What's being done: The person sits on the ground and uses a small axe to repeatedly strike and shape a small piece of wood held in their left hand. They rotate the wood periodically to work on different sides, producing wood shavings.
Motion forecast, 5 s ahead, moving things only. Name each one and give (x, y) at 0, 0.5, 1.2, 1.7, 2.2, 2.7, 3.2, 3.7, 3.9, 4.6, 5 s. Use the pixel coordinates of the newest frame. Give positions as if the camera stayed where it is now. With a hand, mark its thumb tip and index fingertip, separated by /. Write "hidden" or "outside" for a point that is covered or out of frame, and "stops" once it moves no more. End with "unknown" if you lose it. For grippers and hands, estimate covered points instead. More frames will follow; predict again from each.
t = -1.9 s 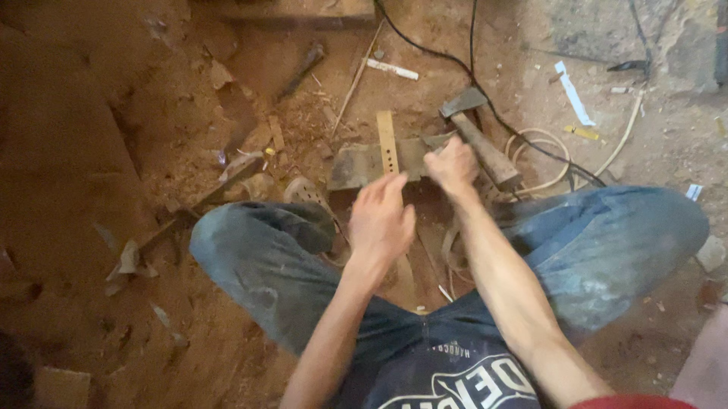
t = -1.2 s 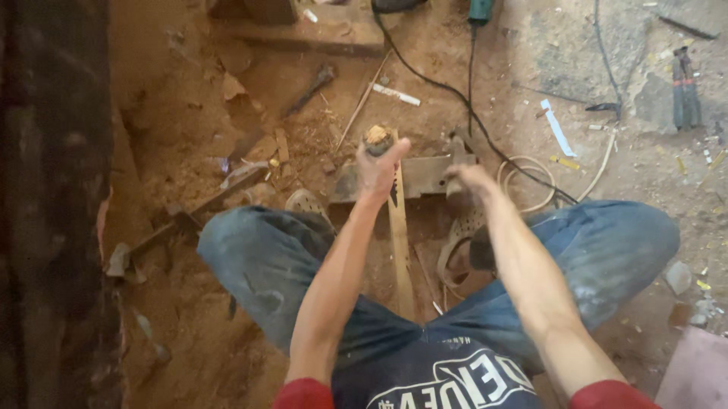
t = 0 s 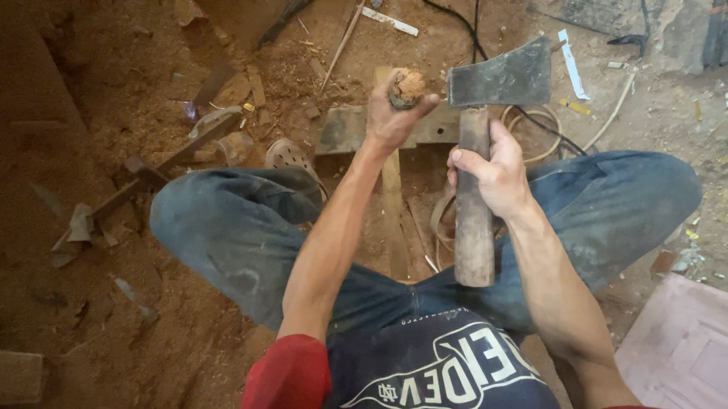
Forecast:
small axe with wooden handle: (475, 153) (482, 153) (451, 159) (444, 147) (490, 151) (479, 153) (538, 73) (498, 165) (491, 175) (483, 125) (486, 110)
chisel with frayed wooden handle: (404, 93) (405, 98) (394, 113) (375, 107) (388, 95) (398, 103) (405, 112) (396, 85) (390, 88) (398, 88) (398, 90)
left hand: (439, 99)/(421, 80) (436, 109)/(424, 89) (427, 118)/(421, 94) (387, 108)/(385, 88) (419, 103)/(406, 86) (428, 113)/(415, 93) (433, 124)/(422, 111) (425, 92)/(410, 84) (425, 83)/(410, 81) (430, 90)/(414, 79) (432, 93)/(417, 82)
right hand: (455, 153)/(463, 131) (458, 159)/(467, 126) (430, 157)/(441, 112) (421, 152)/(429, 116) (464, 158)/(471, 135) (454, 162)/(464, 140) (470, 108)/(492, 66) (473, 168)/(478, 156) (468, 174)/(473, 163) (457, 136)/(461, 111) (462, 120)/(465, 88)

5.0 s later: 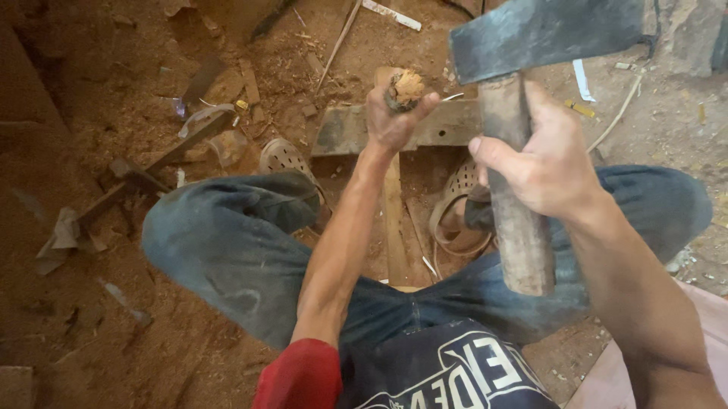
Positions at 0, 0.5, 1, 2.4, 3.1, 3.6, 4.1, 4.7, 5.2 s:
small axe with wooden handle: (510, 134) (479, 137) (474, 150) (488, 164) (527, 141) (684, 116) (497, 145) (489, 158) (490, 147)
chisel with frayed wooden handle: (403, 94) (403, 106) (405, 111) (400, 98) (406, 116) (408, 122) (413, 144) (383, 96) (391, 99)
left hand: (440, 99)/(422, 86) (436, 104)/(423, 90) (437, 114)/(427, 98) (429, 95)/(411, 80) (435, 115)/(417, 103) (434, 126)/(419, 115) (443, 126)/(427, 129) (416, 84)/(401, 89) (425, 96)/(415, 92)
right hand: (481, 143)/(484, 106) (452, 142)/(470, 104) (448, 152)/(461, 115) (465, 156)/(466, 145) (468, 158)/(485, 133) (455, 143)/(490, 75) (471, 141)/(473, 135) (466, 146)/(471, 139) (463, 142)/(467, 129)

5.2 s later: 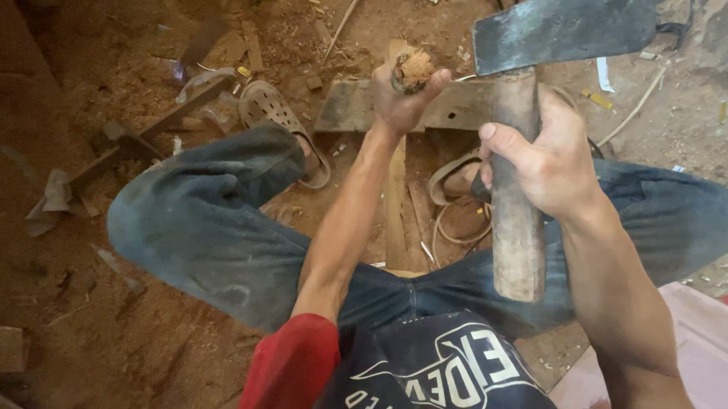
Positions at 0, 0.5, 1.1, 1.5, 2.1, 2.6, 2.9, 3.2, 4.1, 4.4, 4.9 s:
small axe with wooden handle: (515, 136) (561, 111) (527, 108) (506, 154) (503, 65) (509, 33) (509, 33) (509, 33) (516, 36) (619, 140) (528, 189)
chisel with frayed wooden handle: (411, 75) (417, 86) (424, 96) (409, 70) (449, 48) (396, 130) (393, 128) (405, 136) (407, 139) (403, 92) (427, 74)
long wooden strip with drilled holes: (397, 162) (397, 162) (397, 162) (397, 162) (404, 147) (399, 150) (396, 148) (410, 155) (412, 158) (411, 169) (411, 169)
flat grey wooden block: (409, 108) (409, 108) (409, 108) (409, 108) (409, 108) (417, 105) (417, 106) (419, 113) (427, 118) stops
left hand: (448, 74)/(437, 69) (453, 84)/(440, 85) (451, 100)/(435, 101) (443, 79)/(430, 80) (461, 64)/(453, 35) (428, 129)/(397, 117) (420, 124)/(399, 117) (430, 127)/(412, 126) (431, 128)/(408, 130) (430, 95)/(409, 86) (465, 91)/(438, 58)
right hand: (488, 130)/(494, 115) (527, 111)/(545, 69) (468, 116)/(502, 78) (476, 158)/(488, 135) (498, 28)/(479, 40) (436, 132)/(430, 78) (442, 111)/(432, 77) (450, 119)/(439, 78) (495, 79)/(501, 75) (619, 153)/(611, 113) (517, 183)/(525, 162)

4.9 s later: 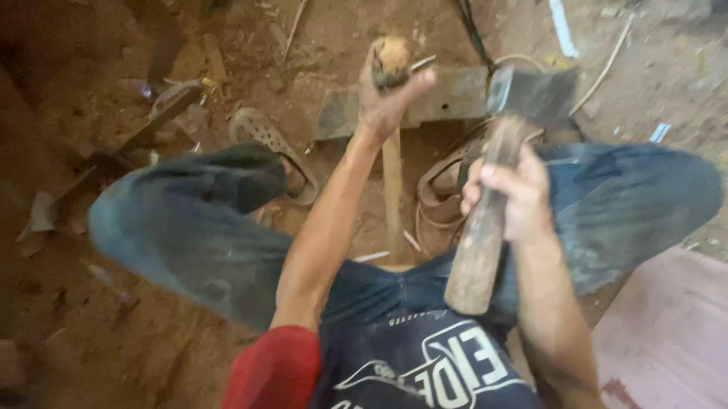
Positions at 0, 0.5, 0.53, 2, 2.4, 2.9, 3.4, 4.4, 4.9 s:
small axe with wooden handle: (497, 176) (483, 177) (486, 176) (504, 178) (496, 159) (476, 163) (478, 157) (485, 154) (475, 166)
chisel with frayed wooden handle: (390, 68) (402, 79) (403, 78) (401, 85) (408, 65) (400, 71) (404, 71) (407, 102) (400, 111)
left hand: (430, 81)/(400, 51) (436, 79)/(422, 78) (435, 79)/(423, 78) (431, 85)/(421, 72) (443, 66)/(421, 66) (432, 64)/(414, 64) (435, 66)/(420, 65) (440, 95)/(427, 78) (441, 105)/(426, 86)
right hand: (489, 170)/(496, 148) (472, 179)/(482, 155) (473, 179)/(484, 155) (474, 177)/(480, 149) (472, 156)/(477, 141) (458, 164)/(465, 147) (460, 162)/(468, 141) (458, 145)/(480, 98) (443, 162)/(461, 113)

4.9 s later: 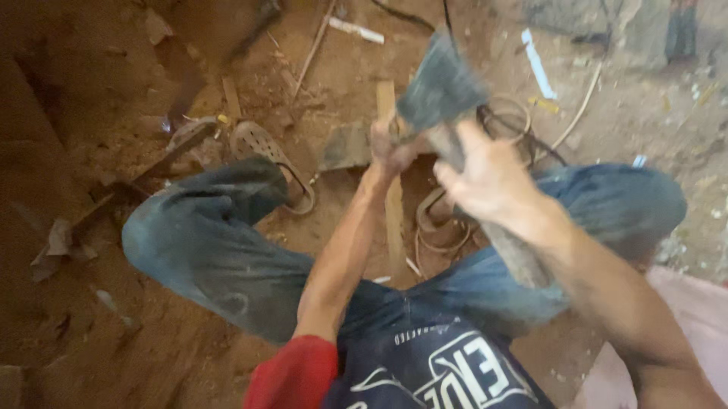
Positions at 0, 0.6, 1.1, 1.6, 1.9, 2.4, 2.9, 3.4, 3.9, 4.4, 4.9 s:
small axe with wooden handle: (466, 161) (472, 146) (471, 141) (476, 141) (486, 138) (444, 184) (440, 198) (498, 189) (472, 180) (464, 189) (462, 191)
chisel with frayed wooden handle: (397, 130) (397, 110) (395, 99) (390, 78) (394, 94) (387, 135) (388, 150) (396, 117) (408, 124) (392, 102) (391, 104)
left hand: (432, 123)/(419, 108) (415, 101)/(407, 102) (414, 41)/(409, 48) (416, 76)/(408, 76) (426, 91)/(413, 90) (412, 121)/(406, 101) (427, 140)/(414, 136) (425, 116)/(411, 125) (435, 116)/(420, 111) (422, 93)/(412, 99) (421, 97)/(410, 106)
right hand: (438, 164)/(451, 122) (447, 149)/(458, 119) (448, 141)/(457, 128) (452, 142)/(459, 132) (459, 137)/(466, 126) (414, 176)/(434, 154) (411, 191)/(419, 163) (476, 169)/(478, 169) (450, 169)/(453, 167) (444, 175)/(447, 177) (440, 179)/(445, 179)

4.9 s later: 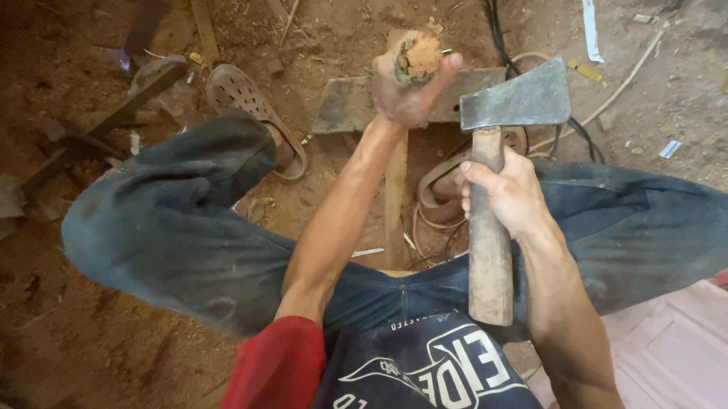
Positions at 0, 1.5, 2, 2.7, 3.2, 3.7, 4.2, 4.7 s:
small axe with wooden handle: (489, 182) (487, 153) (488, 153) (560, 141) (549, 135) (496, 132) (512, 112) (501, 110)
chisel with frayed wooden handle: (416, 62) (415, 90) (417, 94) (421, 74) (419, 72) (419, 45) (439, 72) (426, 9)
long wooden strip with drilled holes: (397, 159) (397, 159) (397, 159) (397, 159) (397, 159) (397, 159) (392, 127) (399, 147)
left hand: (457, 57)/(440, 67) (457, 81)/(448, 72) (457, 98)/(447, 87) (455, 87)/(442, 81) (451, 80)/(440, 78) (444, 47)/(436, 39) (460, 23)/(449, 22) (447, 25)/(438, 22)
right hand: (465, 165)/(470, 164) (456, 131)/(484, 96) (452, 139)/(483, 102) (534, 147)/(566, 90) (518, 133)/(546, 100) (474, 121)/(479, 116) (495, 86)/(498, 86) (479, 89)/(484, 93)

